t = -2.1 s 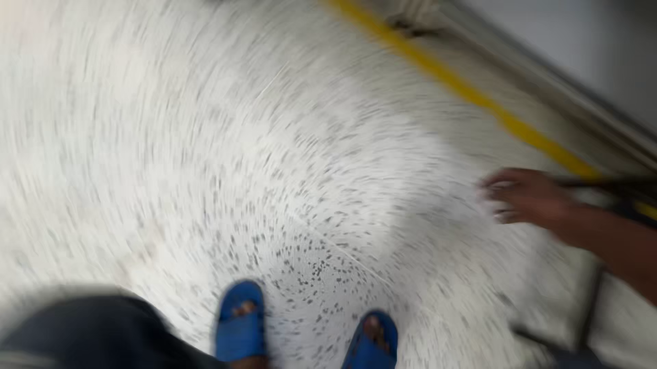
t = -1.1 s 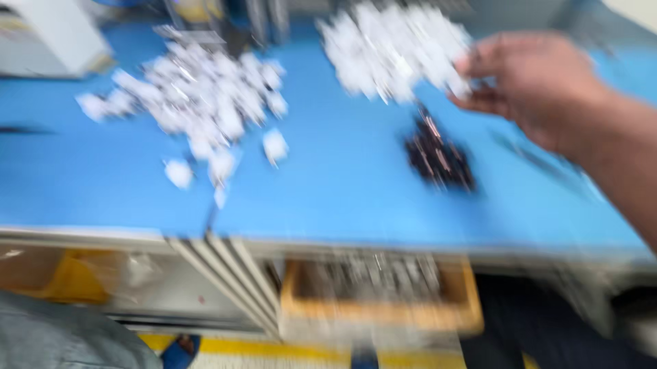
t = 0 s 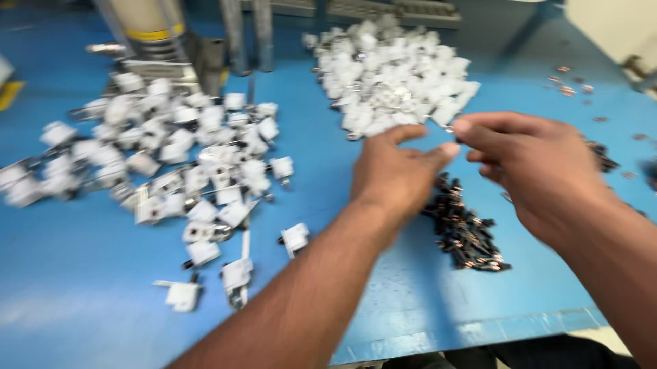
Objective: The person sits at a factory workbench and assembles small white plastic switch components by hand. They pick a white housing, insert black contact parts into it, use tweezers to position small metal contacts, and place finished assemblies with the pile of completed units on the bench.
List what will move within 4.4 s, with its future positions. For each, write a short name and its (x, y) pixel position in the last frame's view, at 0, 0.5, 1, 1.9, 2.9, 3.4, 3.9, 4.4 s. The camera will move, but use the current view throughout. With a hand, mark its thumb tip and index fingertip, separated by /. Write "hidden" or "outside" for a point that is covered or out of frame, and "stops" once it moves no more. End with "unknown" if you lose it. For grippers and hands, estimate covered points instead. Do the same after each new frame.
black tweezers: (523, 206) (523, 206) (481, 205) (578, 179) (461, 165) (492, 89) (429, 101) (354, 158)
white switch housing: hidden hidden hidden (465, 184) (382, 238) (350, 210) (368, 168) (348, 187)
black contact plunger: hidden hidden hidden (467, 176) (384, 232) hidden hidden hidden
left hand: (449, 155)/(429, 142) (481, 258)/(467, 240) (447, 214)/(426, 184) (476, 196)/(452, 182) (408, 271)/(381, 252) (386, 221)/(367, 218) (385, 190)/(366, 190) (371, 220)/(355, 203)
right hand: (458, 140)/(453, 139) (516, 218)/(516, 199) (474, 194)/(460, 196) (502, 176)/(491, 172) (527, 113)/(471, 117) (460, 88)/(451, 78) (488, 19)/(424, 19) outside/(329, 88)

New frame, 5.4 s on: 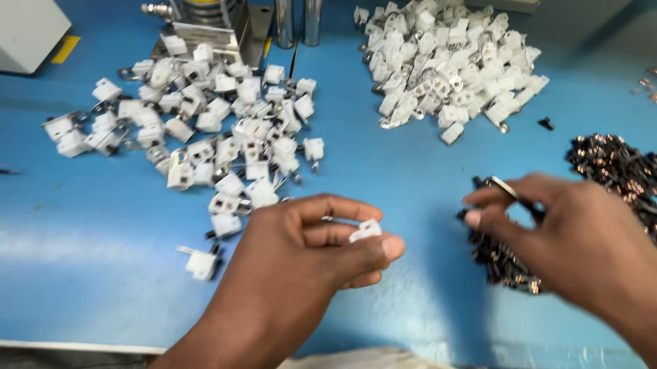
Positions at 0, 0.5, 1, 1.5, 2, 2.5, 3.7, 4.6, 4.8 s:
black tweezers: (516, 198) (535, 194) (486, 223) (534, 216) (587, 207) (611, 157) (531, 146) (527, 132) (515, 135)
white switch housing: (365, 232) (406, 251) (432, 242) (434, 222) (436, 196) (458, 212) (400, 193) (448, 202) (449, 190)
black contact plunger: hidden hidden hidden hidden (480, 170) (475, 187) hidden (461, 197) hidden
left hand: (405, 233)/(386, 222) (424, 280)/(405, 259) (450, 269)/(422, 256) (456, 246)/(452, 233) (488, 190)/(482, 182) (515, 220)/(492, 199) (426, 194)/(403, 190) (478, 233)/(444, 223) (473, 223)/(440, 210)
right hand: (472, 219)/(477, 208) (485, 215)/(492, 206) (479, 256)/(479, 237) (470, 219)/(463, 214) (530, 175)/(504, 176) (518, 185)/(509, 180) (465, 186)/(459, 185) (619, 68)/(543, 115) (608, 83)/(534, 109)

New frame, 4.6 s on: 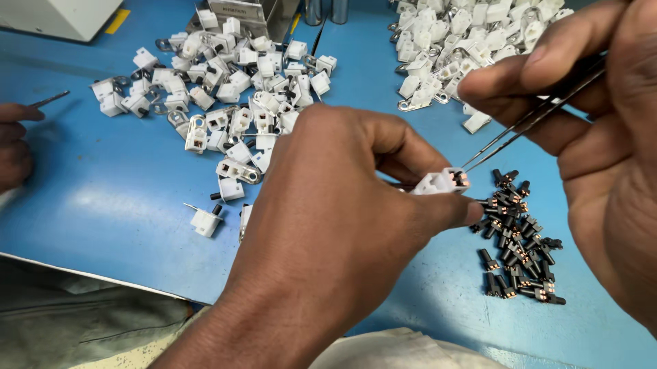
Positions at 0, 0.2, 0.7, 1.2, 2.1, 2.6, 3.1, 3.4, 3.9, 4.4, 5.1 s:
black tweezers: (539, 111) (525, 114) (534, 105) (531, 191) (512, 128) (522, 130) (527, 163) (529, 176) (531, 192) (625, 161) (568, 217)
white switch housing: (443, 182) (446, 170) (302, 146) hidden hidden hidden hidden hidden hidden hidden hidden
white switch housing: (476, 122) (476, 122) (477, 124) (395, 202) (448, 208) (447, 191) (264, 145) hidden hidden hidden hidden
white switch housing: hidden hidden (416, 101) (416, 101) (416, 101) (416, 101) (416, 101) (418, 87) (420, 201) (431, 214) (365, 317)
black contact plunger: hidden hidden hidden (470, 207) (462, 197) (454, 187) hidden hidden hidden hidden hidden
black contact plunger: hidden hidden hidden hidden hidden hidden hidden hidden hidden (482, 178) (442, 282)
left hand: (469, 217)/(438, 204) (465, 206)/(435, 191) (334, 168)/(320, 147) (424, 219)/(414, 192) (454, 220)/(462, 202) (463, 232)/(451, 215) (289, 159)/(263, 140) (387, 140)/(372, 116) (443, 212)/(435, 204) (437, 251)/(421, 227) (427, 326)/(417, 283)
right hand: (654, 33)/(561, 92) (635, 51)/(551, 86) (484, 121)/(517, 124) (489, 220)/(506, 219) (459, 188)/(472, 181) (631, 47)/(555, 60) (441, 98)/(456, 83) (425, 107)/(433, 85) (457, 207)/(458, 183) (512, 184)/(512, 178) outside/(629, 162)

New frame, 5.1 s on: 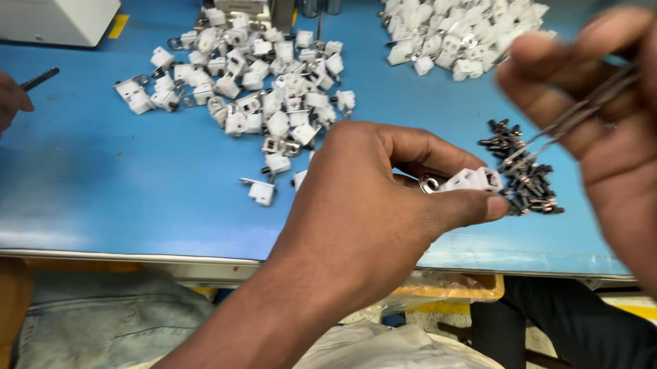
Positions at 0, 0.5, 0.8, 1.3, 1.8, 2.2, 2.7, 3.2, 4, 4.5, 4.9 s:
black tweezers: (570, 118) (541, 39) (413, 45) (528, 108) (544, 67) (519, 90) (607, 54) (553, 63) (470, 22) (516, 53) (431, 6)
white switch housing: (470, 181) (374, 177) hidden hidden hidden hidden hidden hidden hidden hidden hidden
white switch housing: (423, 65) (423, 65) (412, 62) (457, 161) (494, 157) (449, 146) (501, 139) (481, 126) (416, 80) (459, 95) hidden
black contact plunger: hidden hidden hidden (487, 146) (495, 93) (495, 109) (495, 137) (478, 122) (419, 79) hidden hidden
left hand: (491, 209)/(467, 192) (380, 182)/(359, 168) (354, 102)/(335, 67) (473, 179)/(462, 169) (503, 171)/(484, 158) (468, 164)/(462, 152) (511, 155)/(493, 144) (491, 147)/(471, 142) (430, 90)/(415, 89) (461, 109)/(458, 102) (337, 110)/(332, 113)
right hand: outside/(606, 68) (506, 63)/(494, 55) (403, 68)/(422, 47) (494, 151)/(499, 150) (504, 83)/(493, 94) (472, 139)/(496, 143) outside/(591, 7) outside/(541, 27) outside outside/(499, 21) (410, 31)/(406, 23)

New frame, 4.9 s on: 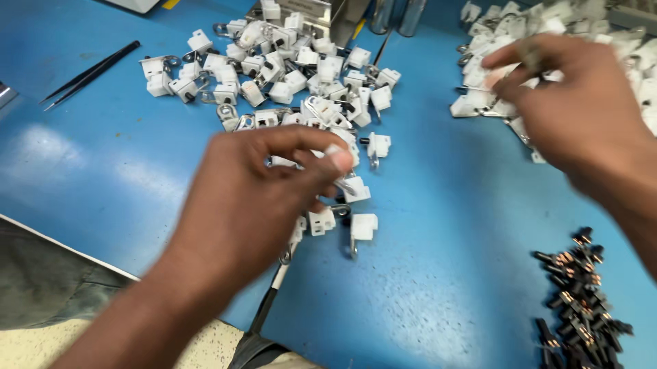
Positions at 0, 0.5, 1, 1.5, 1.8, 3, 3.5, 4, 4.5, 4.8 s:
black tweezers: (531, 58) (540, 223) (587, 213) outside (647, 218) (514, 74) (609, 251) (583, 230) outside (630, 219)
white switch housing: hidden (454, 240) (488, 296) (499, 274) (508, 285) hidden hidden hidden hidden hidden
white switch housing: hidden hidden hidden hidden hidden hidden (488, 268) (512, 308) (507, 271) (515, 272)
black contact plunger: hidden hidden (540, 223) (511, 261) hidden hidden hidden hidden hidden hidden
black contact plunger: hidden hidden hidden hidden hidden hidden hidden hidden (536, 261) (553, 271)
left hand: (360, 164)/(357, 161) (470, 267)/(447, 232) (520, 342)/(495, 307) (536, 313)/(520, 282) (557, 326)/(537, 291) (395, 148)/(369, 106) (533, 306)/(515, 277) (549, 358)/(527, 316) (530, 317)/(510, 277) (566, 314)/(533, 263)
right hand: (491, 83)/(489, 70) (493, 236)/(492, 247) (552, 231)/(559, 227) (549, 255)/(578, 267) (536, 253)/(566, 253) (509, 115)/(522, 91) (557, 273)/(565, 256) (571, 265)/(580, 256) (572, 242)/(587, 248) (561, 249)/(571, 251)

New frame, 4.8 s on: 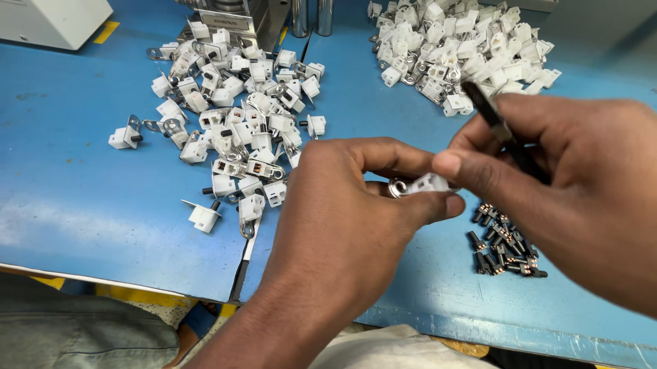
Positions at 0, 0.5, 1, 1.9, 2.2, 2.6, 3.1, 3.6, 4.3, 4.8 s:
black tweezers: (503, 133) (570, 121) (524, 53) (597, 138) (505, 146) (569, 128) (579, 130) (589, 113) (554, 152) (541, 167)
white switch housing: (426, 186) (463, 189) (346, 172) hidden hidden hidden hidden hidden hidden hidden
white switch housing: hidden hidden hidden (411, 144) (416, 140) (453, 146) (459, 164) (472, 179) (293, 142) hidden
black contact plunger: (462, 186) (482, 185) hidden hidden hidden hidden hidden hidden hidden hidden
black contact plunger: hidden hidden hidden hidden hidden (504, 133) (470, 150) (483, 176) hidden hidden
left hand: (461, 201)/(439, 178) (492, 220)/(470, 192) (363, 179)/(355, 166) (416, 191)/(417, 143) (423, 168)/(411, 134) (458, 163)/(446, 145) (483, 183)/(453, 164) (497, 202)/(477, 180) (320, 154)/(314, 142) (449, 214)/(435, 188)
right hand: (465, 169)/(476, 171) outside/(558, 55) (483, 47)/(469, 39) (525, 163)/(529, 155) (496, 169)/(478, 155) (496, 136)/(483, 122) (501, 155)/(486, 134) (609, 27)/(550, 24) (481, 93)/(491, 82) (496, 197)/(488, 193)

